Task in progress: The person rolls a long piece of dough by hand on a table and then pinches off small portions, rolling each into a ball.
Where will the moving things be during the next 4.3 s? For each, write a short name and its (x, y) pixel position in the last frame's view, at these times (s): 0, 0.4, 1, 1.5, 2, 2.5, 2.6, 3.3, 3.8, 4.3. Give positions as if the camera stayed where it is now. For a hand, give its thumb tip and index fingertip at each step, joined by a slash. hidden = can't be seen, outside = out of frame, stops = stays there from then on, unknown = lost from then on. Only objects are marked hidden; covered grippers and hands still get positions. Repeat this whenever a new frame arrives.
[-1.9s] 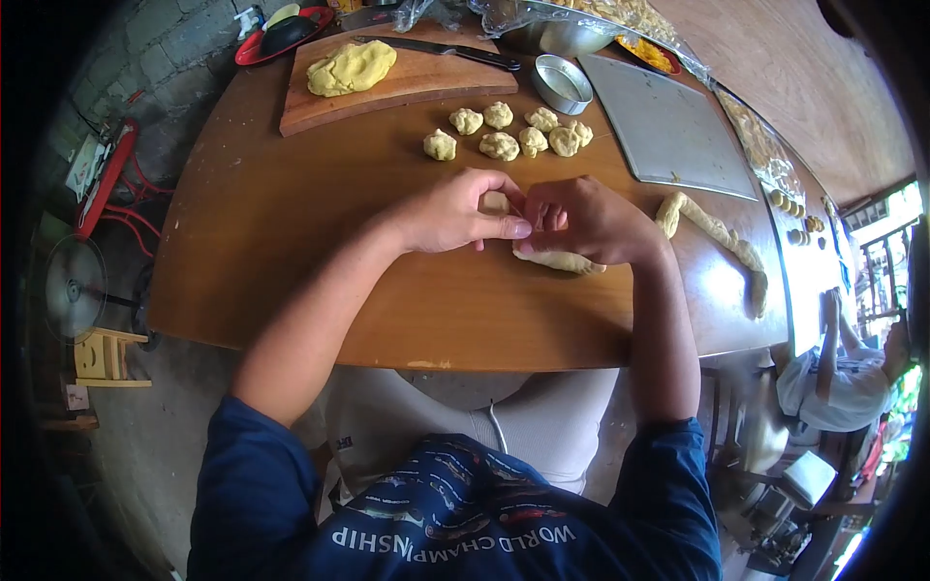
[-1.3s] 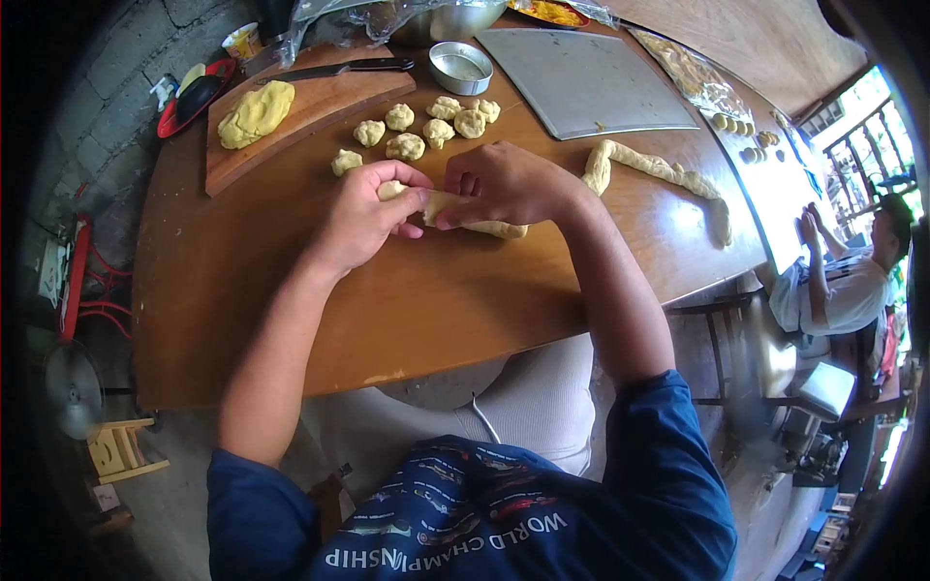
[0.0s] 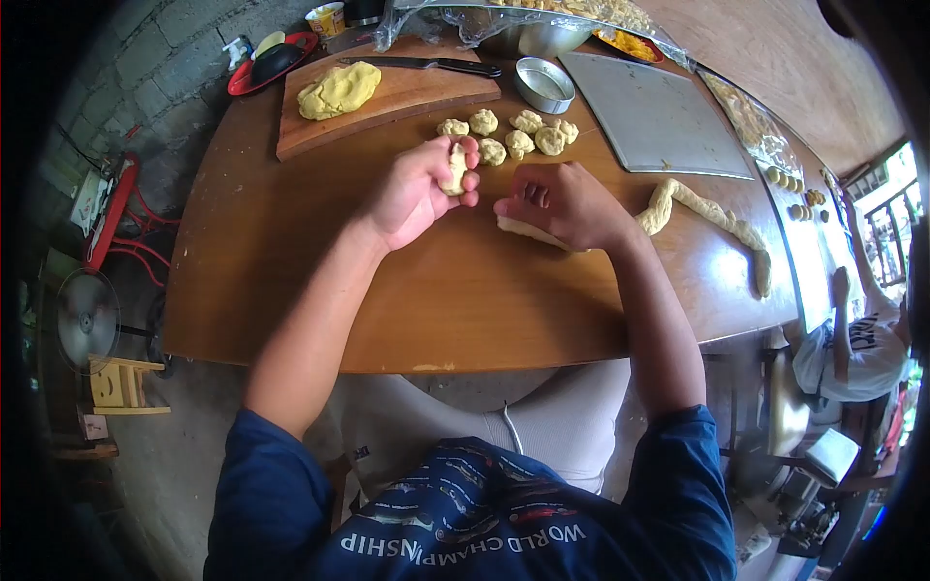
small dough ball: (455, 170) (486, 176) (508, 173) (493, 173) (489, 172) (491, 164) (492, 161) (493, 165) (549, 141) (502, 111)
left hand: (453, 169)/(477, 145) (494, 177)/(502, 170) (496, 165)/(507, 184) (491, 174)/(490, 183) (494, 188)/(490, 180) (506, 178)/(503, 171) (502, 178)/(501, 172) (496, 169)/(491, 178) (472, 146)/(480, 152) (454, 137)/(457, 142)
right hand: (498, 224)/(519, 212) (483, 205)/(488, 160) (508, 183)/(506, 159) (499, 186)/(504, 164) (499, 177)/(510, 183) (510, 155)/(510, 160) (503, 167)/(509, 168) (502, 176)/(503, 161) (555, 138)/(562, 135) (543, 121)/(545, 119)

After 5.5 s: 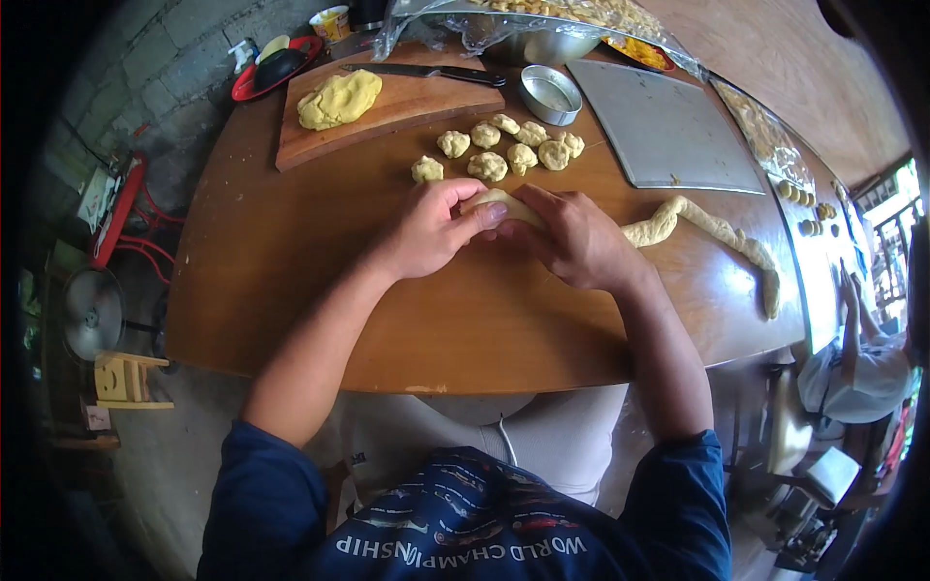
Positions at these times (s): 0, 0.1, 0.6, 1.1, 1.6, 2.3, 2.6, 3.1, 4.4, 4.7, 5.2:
small dough ball: hidden hidden hidden hidden (479, 202) (474, 189) (516, 187) (494, 196) (511, 196) (510, 206) (513, 206)
left hand: (506, 221)/(502, 222) (512, 225)/(506, 176) (521, 243)/(522, 215) (539, 236)/(530, 187) (523, 216)/(508, 207) (464, 170)/(495, 177) (502, 194)/(517, 176) (504, 195)/(505, 195) (504, 198)/(507, 193) (497, 201)/(498, 206) (510, 218)/(505, 214)
right hand: (512, 236)/(518, 207) (521, 232)/(528, 215) (515, 227)/(519, 258) (530, 188)/(519, 244) (521, 196)/(518, 246) (513, 216)/(520, 210) (508, 214)/(528, 178) (505, 212)/(518, 200) (521, 188)/(518, 190) (508, 206)/(517, 194) (523, 187)/(526, 189)

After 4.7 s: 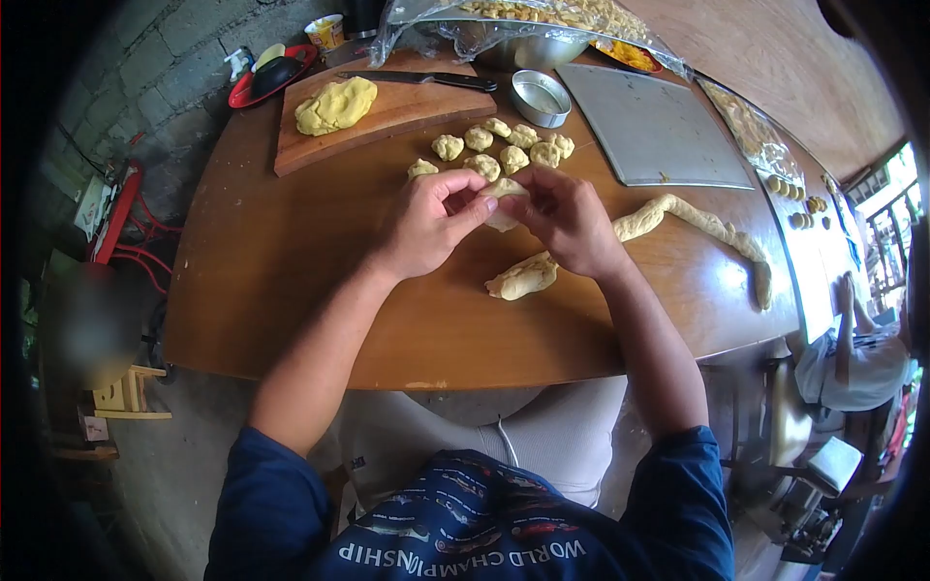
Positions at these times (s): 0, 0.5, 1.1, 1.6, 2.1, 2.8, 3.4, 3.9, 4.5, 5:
small dough ball: (504, 203) (507, 204) (498, 201) (527, 155) (465, 166) (484, 180) (391, 140) (372, 143) (394, 140) (416, 138)
left hand: (492, 199)/(492, 204) (504, 215)/(499, 211) (491, 190)/(490, 192) (422, 143)/(423, 133) (470, 180)/(465, 141) (463, 177)/(481, 153) (387, 119)/(395, 137) (382, 141)/(384, 124) (396, 128)/(390, 136) (410, 141)/(418, 116)
right hand: (502, 203)/(510, 192) (516, 185)/(519, 188) (504, 199)/(509, 189) (527, 142)/(538, 144) (478, 160)/(483, 162) (496, 194)/(495, 162) (511, 179)/(515, 123) (518, 176)/(521, 128) (535, 168)/(543, 123) (528, 238)/(514, 203)

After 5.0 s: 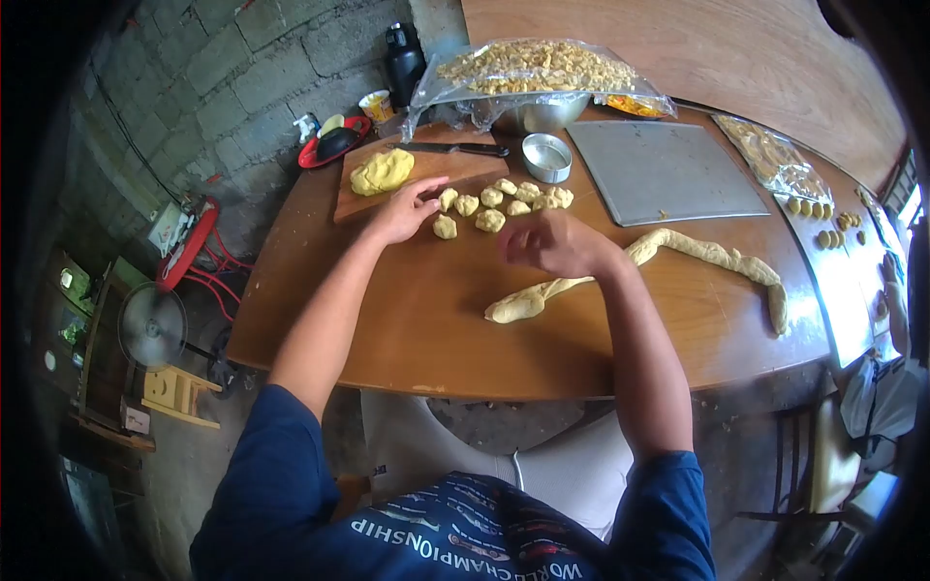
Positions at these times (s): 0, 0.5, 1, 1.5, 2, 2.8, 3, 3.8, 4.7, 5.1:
long dough rope: (650, 243) (648, 244) (643, 244) (642, 243) (633, 256) stops
small dough ball: hidden hidden hidden (480, 222) (475, 185) (500, 209) (490, 207) (486, 212) (495, 209) (493, 216)
left hand: (435, 200)/(442, 180) (491, 255)/(498, 214) (503, 253)/(492, 234) (503, 224)/(499, 219) (458, 179)/(487, 167) (488, 208)/(498, 211) (486, 210)/(493, 202) (489, 214)/(489, 224) (496, 217)/(497, 211) (490, 211)/(504, 220)
right hand: (507, 268)/(501, 243) (510, 286)/(511, 273) (489, 237)/(504, 266) (506, 212)/(505, 240) (460, 321)/(460, 305) (491, 225)/(498, 200) (488, 226)/(499, 199) (485, 233)/(498, 201) (491, 234)/(501, 208) (503, 233)/(498, 199)

